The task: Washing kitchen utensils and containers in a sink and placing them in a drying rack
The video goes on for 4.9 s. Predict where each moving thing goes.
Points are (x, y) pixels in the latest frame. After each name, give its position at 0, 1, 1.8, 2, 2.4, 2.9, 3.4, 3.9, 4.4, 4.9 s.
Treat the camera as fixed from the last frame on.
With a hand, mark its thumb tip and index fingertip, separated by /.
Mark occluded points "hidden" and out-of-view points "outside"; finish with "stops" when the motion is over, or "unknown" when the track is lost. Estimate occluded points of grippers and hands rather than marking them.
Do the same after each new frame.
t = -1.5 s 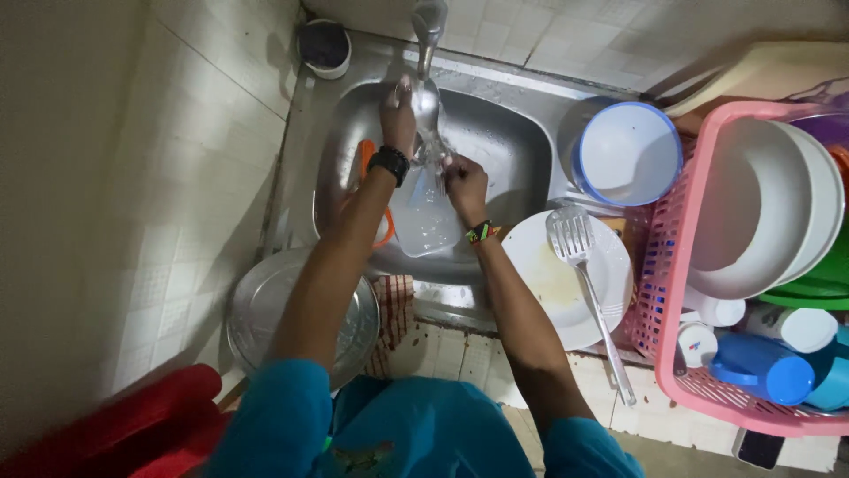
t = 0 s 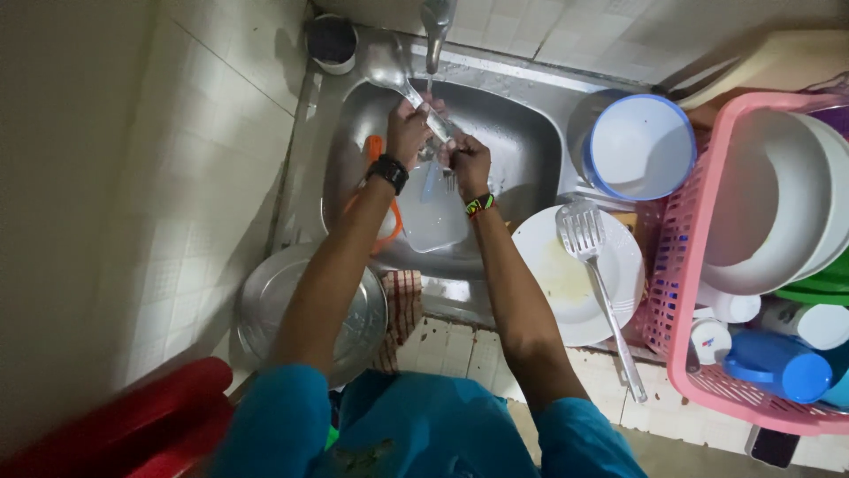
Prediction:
large metal serving spoon: (414, 98) (391, 97) (400, 101) (434, 97) (464, 107) (455, 127) (494, 170) (774, 328) outside outside
left hand: (434, 105)/(436, 96) (426, 88)/(430, 103) (441, 102)/(434, 92) (469, 93)/(452, 95) (485, 82)/(452, 91) (430, 69)/(431, 72) (440, 97)/(435, 91) (435, 162)/(436, 132) (453, 184)/(458, 149) (439, 185)/(441, 156)
right hand: (452, 147)/(452, 150) (448, 109)/(450, 101) (465, 110)/(466, 96) (499, 126)/(499, 115) (507, 154)/(509, 142) (501, 173)/(502, 164) (557, 196)/(549, 187) outside outside outside

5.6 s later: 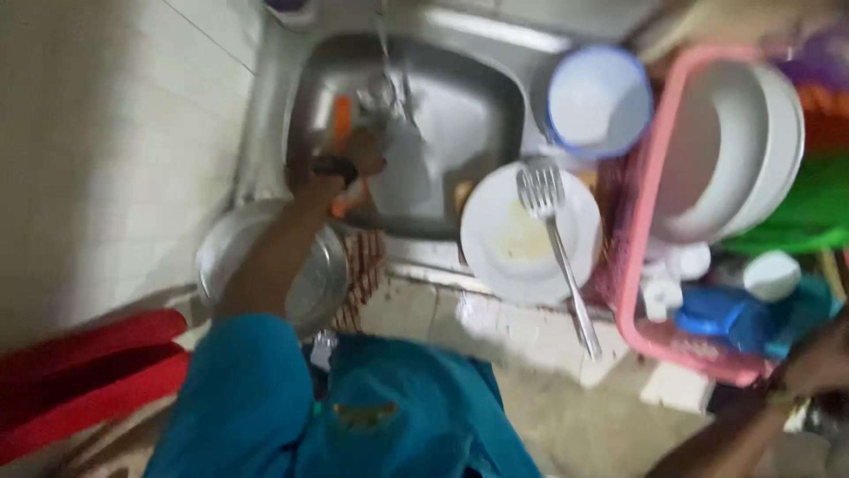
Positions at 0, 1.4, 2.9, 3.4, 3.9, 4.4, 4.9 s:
blue-handled fork: hidden (393, 107) (402, 59) (397, 57) (379, 42) (397, 38) (367, 37)
left hand: (385, 156)/(380, 134) (352, 72)/(370, 80) (392, 12)/(388, 44) (369, 25)/(380, 21) (371, 42)/(363, 33) (391, 29)/(387, 32) (375, 31)/(374, 37)
right hand: (834, 298)/(830, 305) (380, 25)/(369, 50) (406, 38)/(413, 80) (399, 54)/(394, 68) (388, 32)/(383, 41) (417, 44)/(416, 53) (387, 25)/(393, 15)

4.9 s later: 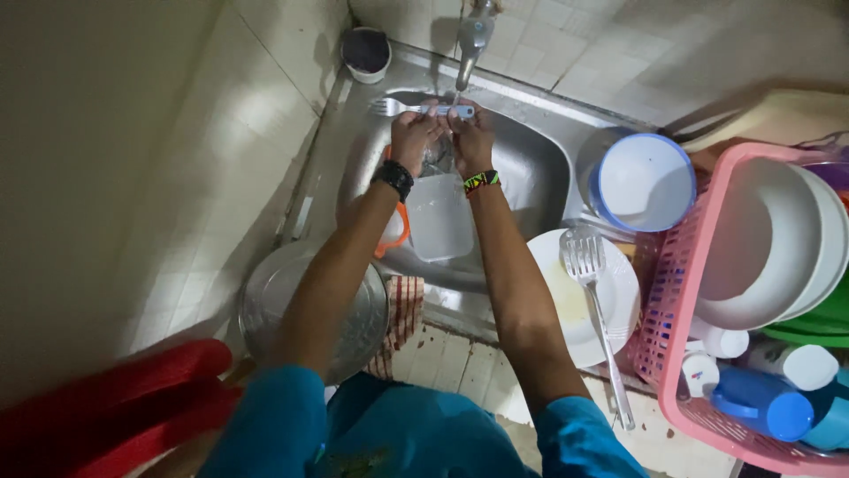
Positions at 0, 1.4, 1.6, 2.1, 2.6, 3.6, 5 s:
blue-handled fork: (423, 109) (492, 129) (504, 147) (817, 298) outside hidden hidden
left hand: (437, 110)/(434, 114) (460, 105)/(461, 106) (475, 137)/(473, 134) (449, 174)/(435, 168) (476, 172)/(451, 189) (444, 139)/(451, 145) (444, 191)/(451, 191)
right hand: (451, 107)/(456, 98) (532, 146)/(532, 140) (529, 173)/(529, 167) outside outside (522, 258)/(521, 250) (448, 118)/(439, 113)

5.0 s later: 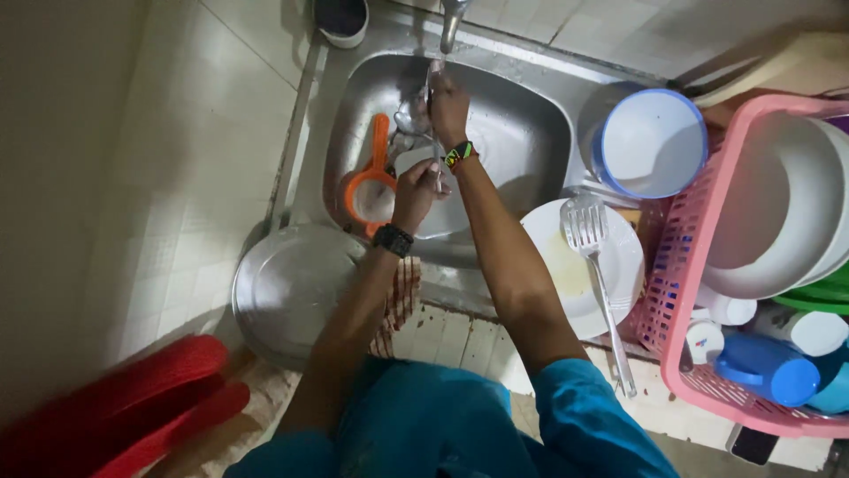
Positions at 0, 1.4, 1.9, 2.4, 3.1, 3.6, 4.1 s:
small metal spoon: (435, 143) (477, 77) (499, 92) (544, 96) (502, 174) hidden hidden
left hand: (436, 166)/(443, 165) (469, 74)/(468, 82) (456, 97)/(461, 96) (435, 110)/(437, 130) (460, 155)/(461, 154) (508, 174)/(521, 144) (444, 185)/(445, 137)
right hand: (437, 85)/(427, 80) (492, 74)/(483, 63) (534, 79)/(526, 74) (579, 94)/(574, 85) (561, 191)/(579, 176) (567, 231)/(567, 225) outside

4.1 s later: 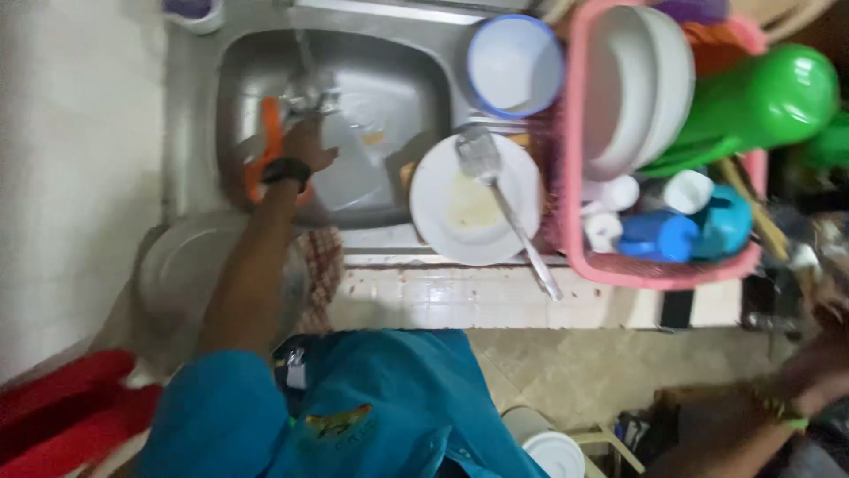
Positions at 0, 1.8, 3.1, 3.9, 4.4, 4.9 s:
clear plastic container: (341, 163) (341, 163) (285, 77) (330, 84) (340, 101) (359, 121)
left hand: (338, 150)/(324, 102) (314, 139)/(322, 114) (258, 97)/(326, 90) (286, 116)/(255, 70) (293, 119)/(280, 102) (347, 135)/(347, 124)
right hand: outside/(839, 293) (773, 228)/(760, 238) (476, 253)/(481, 238) (401, 168)/(402, 153) (378, 122)/(381, 125) (395, 157)/(399, 144)

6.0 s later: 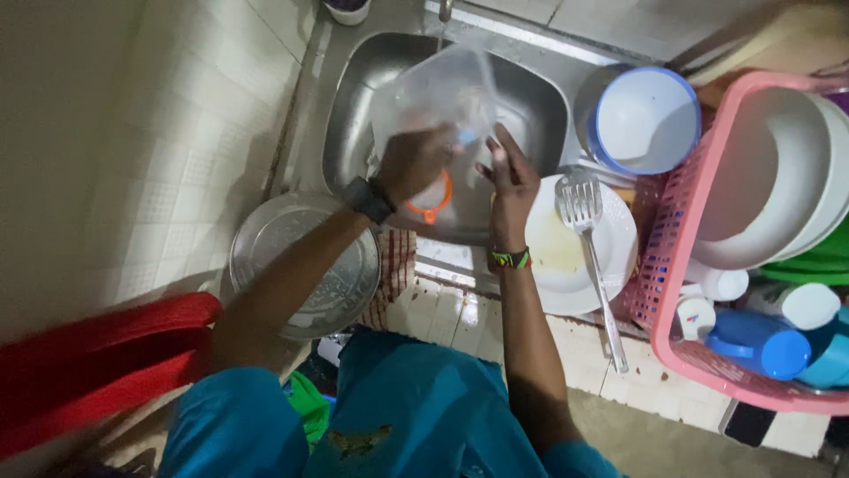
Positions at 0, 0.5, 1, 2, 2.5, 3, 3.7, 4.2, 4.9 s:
clear plastic container: (435, 106) (442, 97) (427, 68) (429, 86) (424, 90) (432, 100) (432, 114) (390, 89) (421, 73)
left hand: (455, 153)/(457, 131) (423, 104)/(417, 119) (412, 73)/(420, 84) (407, 110)/(411, 86) (387, 122)/(382, 128) (386, 130)/(390, 124) (386, 142)/(396, 133) (364, 113)/(361, 117) (380, 69)/(404, 68)
right hand: (497, 150)/(501, 130) (430, 123)/(450, 78) (413, 179)/(423, 140) (420, 109)/(441, 82) (443, 128)/(447, 130) (488, 137)/(465, 149) (474, 108)/(476, 86) (520, 91)/(499, 81) (457, 84)/(457, 65)

